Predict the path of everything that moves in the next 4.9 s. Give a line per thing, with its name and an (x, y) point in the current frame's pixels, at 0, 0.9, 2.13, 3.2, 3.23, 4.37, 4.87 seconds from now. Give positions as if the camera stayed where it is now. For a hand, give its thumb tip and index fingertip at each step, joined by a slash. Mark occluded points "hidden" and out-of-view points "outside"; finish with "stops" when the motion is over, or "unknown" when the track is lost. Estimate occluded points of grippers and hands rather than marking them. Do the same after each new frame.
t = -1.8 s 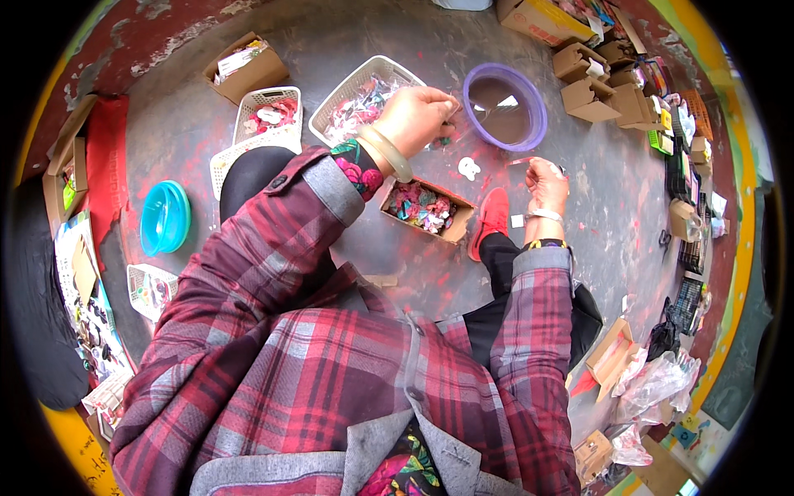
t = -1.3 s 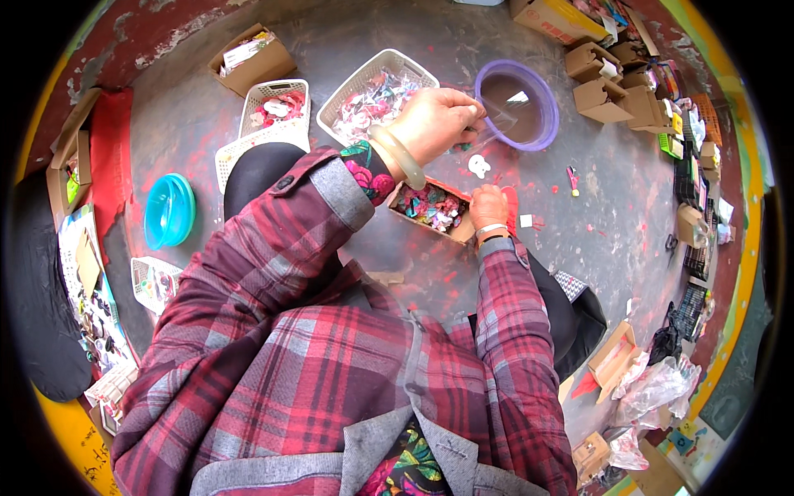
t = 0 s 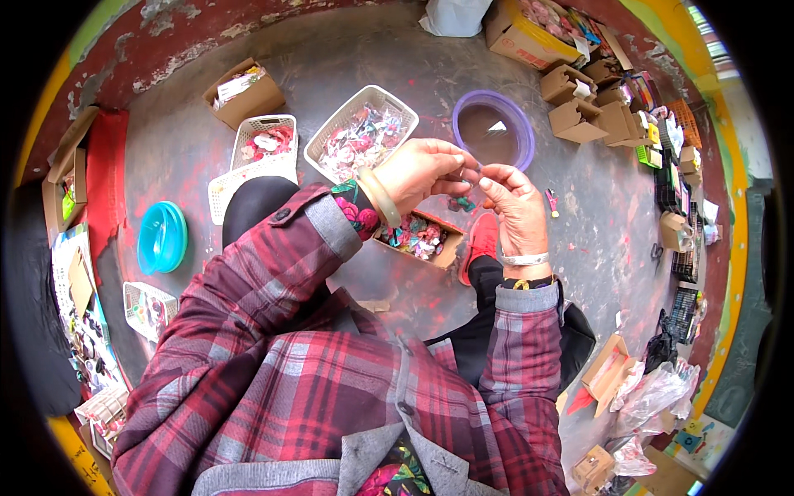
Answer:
small clear plastic bag: (466, 188) (473, 194) (473, 196) (471, 199) (470, 199) (347, 90) hidden
teal and pink hair ornament: (462, 202) (471, 204) (472, 201) (468, 203) (468, 203) (344, 98) hidden
left hand: (461, 157)/(471, 162) (465, 161)/(482, 160) (475, 163)/(478, 169) (481, 181)/(480, 184) (481, 180)/(480, 184) (350, 68)/(346, 72) (338, 134)/(338, 136)
right hand: (488, 179)/(488, 169) (509, 183)/(501, 174) (508, 190)/(498, 178) (495, 179)/(489, 183) (495, 179)/(489, 184) (555, 172)/(538, 182) (516, 166)/(504, 181)

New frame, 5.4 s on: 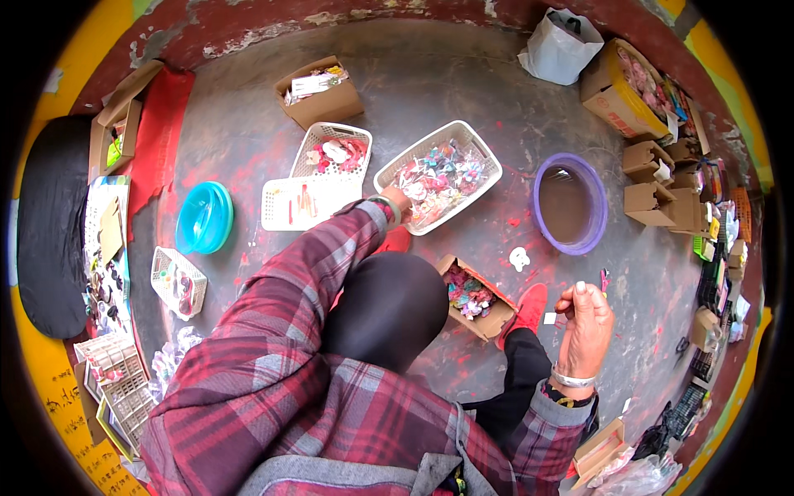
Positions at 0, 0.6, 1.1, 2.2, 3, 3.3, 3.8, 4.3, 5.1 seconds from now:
left hand: (411, 206)/(411, 210) (280, 221)/(284, 222) (330, 208)/(323, 194) (333, 200)/(328, 192) (339, 193)/(334, 192) (334, 184)/(338, 183) (324, 191)/(331, 202) (316, 182)/(326, 186) (314, 176)/(328, 181)
right hand: (582, 285)/(567, 296) (573, 288)/(559, 300) (556, 282)/(547, 293) (526, 283)/(520, 296) (521, 288)/(515, 301) (522, 292)/(516, 303) (512, 292)/(508, 304) (507, 291)/(503, 303) (507, 300)/(503, 310)

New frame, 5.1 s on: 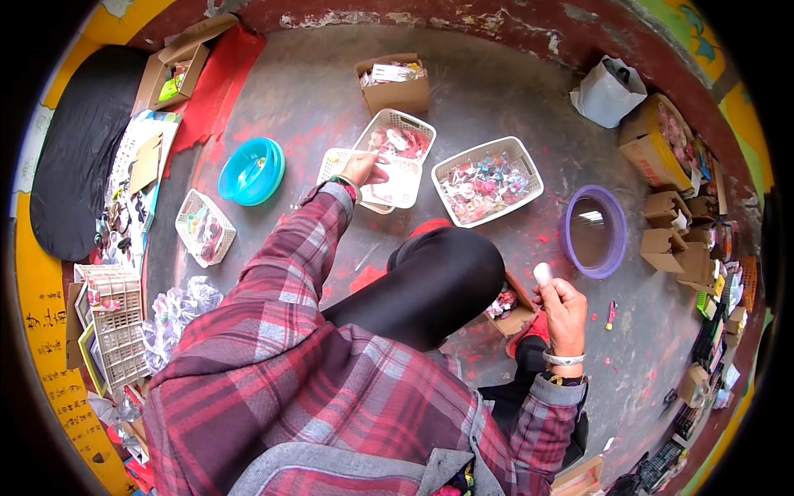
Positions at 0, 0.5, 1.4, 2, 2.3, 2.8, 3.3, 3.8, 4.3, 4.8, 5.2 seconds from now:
clear plastic bag with red strip: (378, 170) (369, 180) (615, 309) (607, 300) (611, 297) (593, 308) (594, 308) (593, 301) (585, 304) (575, 299) (583, 269)
left hand: (375, 153)/(385, 161) (366, 154)/(376, 161) (618, 273)/(600, 309) (591, 303)/(597, 296) (598, 286)/(612, 283) (590, 303)/(618, 277) (586, 308)/(587, 303) (595, 300)/(592, 302) (579, 291)/(582, 296) (576, 280)/(575, 279) (575, 258)/(576, 255)
right hand: (544, 282)/(538, 292) (536, 273)/(530, 284) (627, 321)/(624, 312) (625, 315)/(621, 306) (629, 308)/(609, 299) (599, 319)/(597, 314) (600, 315)/(596, 313) (596, 313)/(599, 309) (594, 309)/(596, 308) (583, 300)/(587, 298) (548, 289)/(547, 289)

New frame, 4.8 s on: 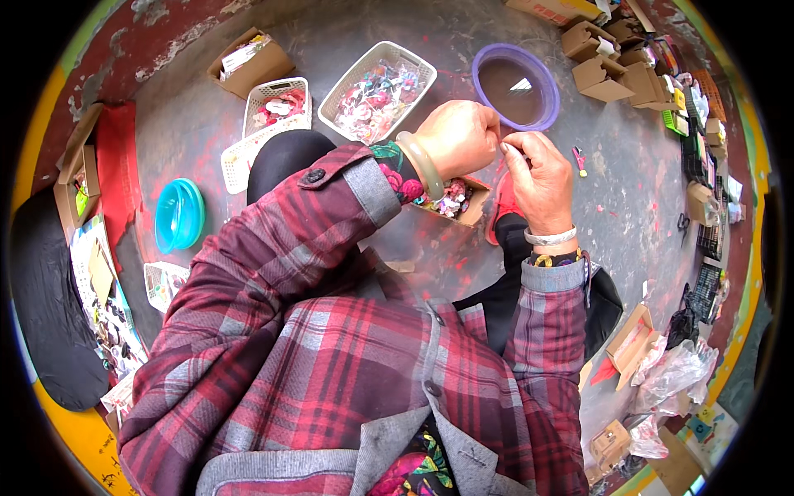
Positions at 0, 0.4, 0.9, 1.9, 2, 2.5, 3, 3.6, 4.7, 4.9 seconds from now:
clear plastic bag with red strip: (500, 151) (490, 116) (478, 118) (489, 115) (490, 121) (505, 142) (505, 150) (506, 153) (515, 149) (512, 154)
teal and white flower hair ornament: hidden hidden hidden (518, 161) (520, 143) (512, 148) (508, 159) (502, 161) (514, 151) (511, 156)
left hand: (489, 132)/(491, 132) (471, 108)/(475, 107) (453, 107)/(470, 111) (467, 112)/(477, 112) (471, 119)/(481, 120) (489, 139)/(496, 135) (500, 144)/(501, 149) (509, 140)/(511, 146) (498, 167)/(494, 154) (509, 169)/(506, 163)
right hand: (509, 148)/(511, 144) (479, 159)/(479, 160) (438, 188)/(447, 178) (536, 168)/(525, 153) (539, 154)/(532, 137) (528, 152)/(524, 140) (521, 156)/(516, 147) (514, 155)/(512, 152) (531, 143)/(522, 147) (525, 148)/(519, 150)

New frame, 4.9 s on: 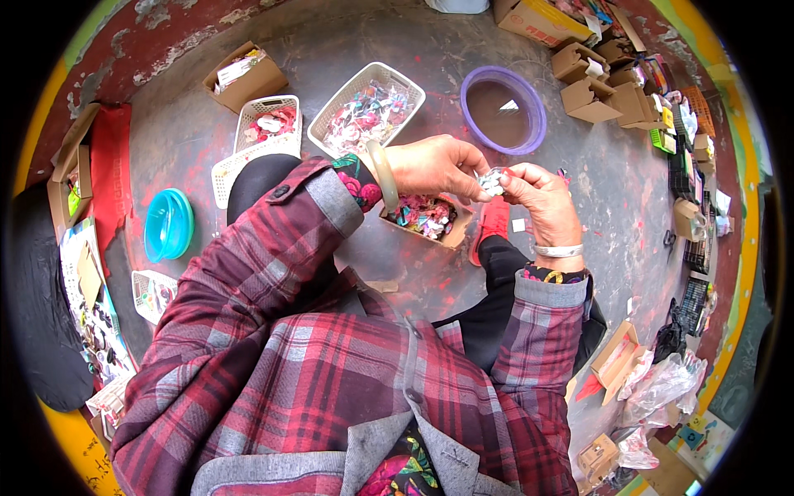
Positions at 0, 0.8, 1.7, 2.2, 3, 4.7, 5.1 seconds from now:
clear plastic bag with red strip: (493, 181) (496, 156) (492, 160) (485, 156) (483, 164) (481, 173) (480, 178)
teal and white flower hair ornament: (491, 184) (492, 161) (491, 161) (485, 163) (485, 167) (478, 179) (477, 183)
left hand: (489, 197)/(486, 190) (493, 158)/(493, 164) (482, 148)/(488, 157) (485, 144)/(491, 154) (483, 145)/(489, 157) (483, 160)/(487, 158) (486, 169)/(490, 168)
right hand: (505, 176)/(499, 177) (511, 160)/(502, 161) (509, 160)/(508, 161) (513, 173)/(500, 152) (506, 176)/(503, 159) (506, 178)/(500, 159) (511, 184)/(501, 170)

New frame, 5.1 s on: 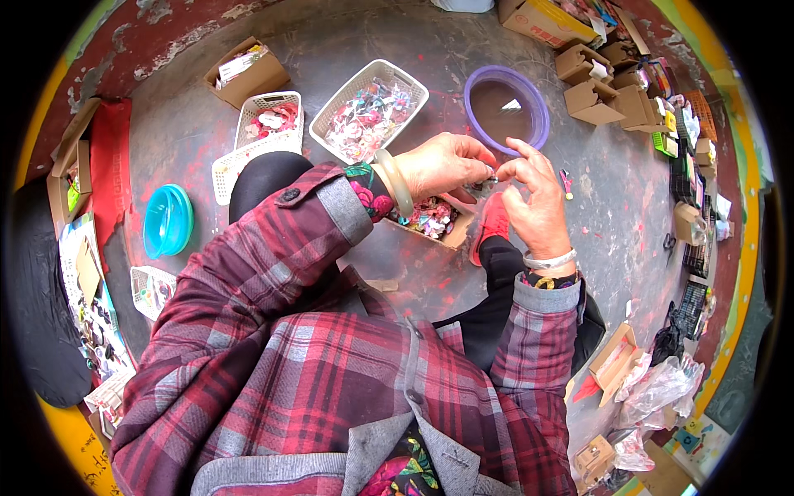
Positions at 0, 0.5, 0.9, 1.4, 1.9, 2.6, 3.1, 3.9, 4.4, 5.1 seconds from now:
teal and white flower hair ornament: (481, 185) (485, 178) (482, 181) (485, 179) (492, 180) (492, 174) (494, 174) (489, 170) (484, 177) (484, 167)
left hand: (491, 171)/(495, 170) (489, 158)/(496, 161) (487, 157)/(493, 163) (487, 159)/(493, 159) (496, 164)/(503, 157) (496, 156)/(494, 156) (495, 161)/(493, 156) (494, 154)/(489, 154) (491, 156)/(485, 157) (482, 145)/(483, 155)
right hand: (515, 187)/(506, 172) (510, 185)/(502, 171) (506, 182)/(499, 165) (506, 182)/(500, 167) (502, 186)/(501, 176) (501, 186)/(498, 180) (499, 190)/(500, 182) (487, 187)/(488, 176) (501, 179)/(504, 165) (499, 179)/(500, 172)

